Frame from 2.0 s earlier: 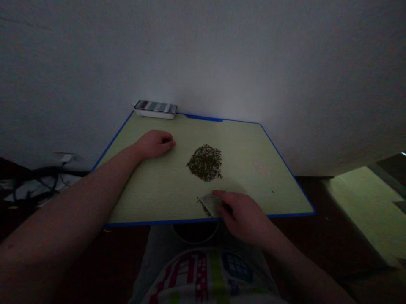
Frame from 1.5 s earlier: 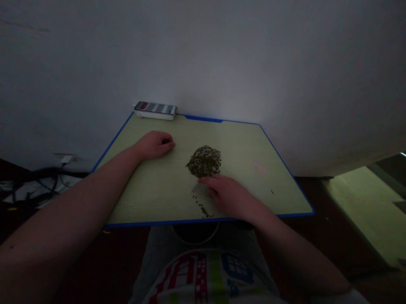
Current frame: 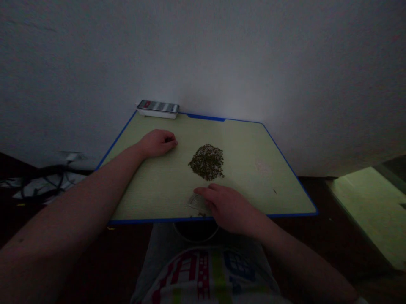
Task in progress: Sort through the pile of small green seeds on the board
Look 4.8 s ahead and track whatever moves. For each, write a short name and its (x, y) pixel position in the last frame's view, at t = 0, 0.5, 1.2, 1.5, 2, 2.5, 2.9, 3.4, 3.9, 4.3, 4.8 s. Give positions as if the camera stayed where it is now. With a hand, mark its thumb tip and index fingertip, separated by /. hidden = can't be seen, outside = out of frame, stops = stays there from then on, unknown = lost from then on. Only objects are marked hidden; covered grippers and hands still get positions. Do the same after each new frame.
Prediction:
clear plastic triangle ruler: (197, 202) (197, 208) (210, 212) (238, 189) (236, 178) (235, 181) (235, 185) (230, 178) stops
right hand: (209, 201)/(196, 191) (207, 205)/(189, 199) (223, 211)/(206, 205) (245, 192)/(237, 180) (244, 182)/(238, 172) (244, 189)/(238, 182) (245, 193)/(239, 190) (239, 183)/(233, 182) (239, 178)/(232, 178) (241, 182)/(233, 183) (239, 181)/(230, 181)

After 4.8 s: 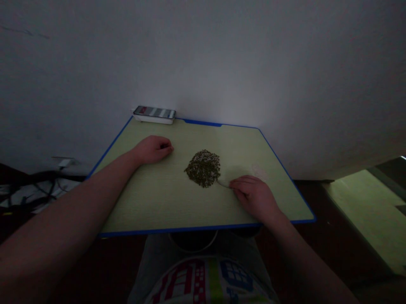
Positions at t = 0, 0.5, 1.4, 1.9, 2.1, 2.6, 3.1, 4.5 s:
clear plastic triangle ruler: (226, 186) (227, 187) (224, 185) (225, 192) (221, 188) (221, 196) (214, 193) (224, 190)
right hand: (235, 188)/(227, 188) (237, 191)/(229, 191) (232, 187)/(225, 187) (235, 193)/(228, 193) (231, 191)/(224, 191) (231, 203)/(224, 199) (220, 207)/(212, 197) (230, 201)/(222, 194)

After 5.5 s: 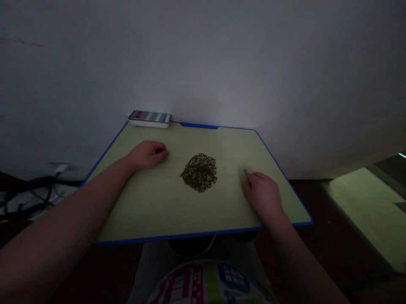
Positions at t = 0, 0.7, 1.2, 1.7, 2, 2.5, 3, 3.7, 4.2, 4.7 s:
clear plastic triangle ruler: (246, 173) (223, 189) (224, 184) (220, 185) (227, 177) (229, 164) (249, 171) (231, 170) (232, 168) (228, 156)
left hand: (168, 153)/(163, 158) (163, 146)/(154, 154) (162, 144)/(154, 152) (164, 145)/(155, 153) stops
right hand: (248, 179)/(244, 175) (232, 198)/(224, 194) (228, 192)/(223, 187) (224, 190)/(217, 187) (232, 183)/(226, 180) (235, 159)/(231, 163) (253, 168)/(252, 175) (234, 169)/(225, 167) (234, 168)/(228, 164) (229, 152)/(228, 154)

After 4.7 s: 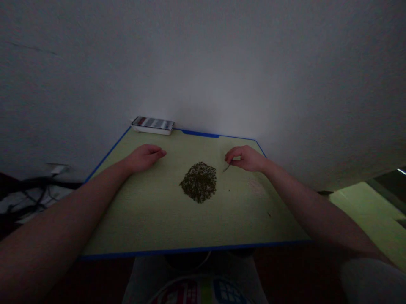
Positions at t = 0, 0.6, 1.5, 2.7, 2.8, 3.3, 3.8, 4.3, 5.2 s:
clear plastic triangle ruler: (229, 165) (222, 165) (223, 166) (228, 171) (226, 171) (222, 172) (223, 175) (228, 176) (229, 185)
right hand: (229, 162)/(229, 164) (222, 165)/(220, 168) (226, 164)/(224, 169) (234, 168)/(230, 172) (230, 167)/(227, 172) (227, 167)/(223, 171) (227, 170)/(224, 175) (230, 175)/(225, 179) (233, 183)/(226, 179)

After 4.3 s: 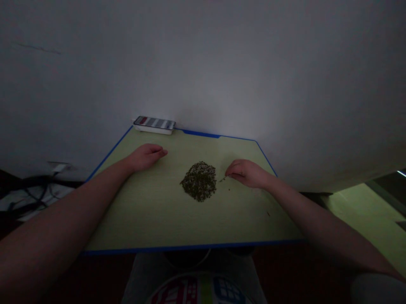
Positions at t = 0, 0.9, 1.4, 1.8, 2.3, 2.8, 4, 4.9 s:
clear plastic triangle ruler: (228, 176) (229, 184) (229, 189) (228, 192) (228, 198) (227, 196) (222, 201) (221, 202)
small batch of green seeds: hidden hidden hidden hidden (216, 196) (215, 197) (211, 201) (210, 204)
right hand: (230, 175)/(225, 179) (233, 183)/(226, 179) (233, 186)/(224, 181) (233, 189)/(224, 185) (233, 194)/(225, 189) (233, 194)/(225, 187) (226, 199)/(218, 191) (225, 199)/(218, 191)

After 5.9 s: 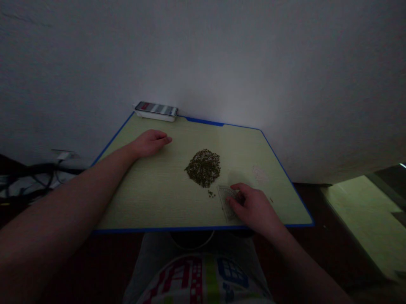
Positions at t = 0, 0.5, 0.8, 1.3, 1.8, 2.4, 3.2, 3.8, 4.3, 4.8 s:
clear plastic triangle ruler: (226, 198) (220, 197) (218, 197) (217, 198) (219, 198) (220, 196) (213, 194) (206, 188) (201, 201) (199, 216)
small batch of green seeds: (211, 194) (211, 194) (211, 194) (211, 194) (211, 194) (211, 194) (204, 196) (203, 196) (200, 210) (195, 226)
right hand: (230, 197)/(229, 190) (223, 197)/(222, 189) (222, 197)/(220, 188) (222, 198)/(219, 190) (225, 199)/(222, 191) (223, 196)/(221, 188) (220, 195)/(214, 186) (213, 187)/(202, 180) (210, 199)/(199, 192) (210, 215)/(197, 206)

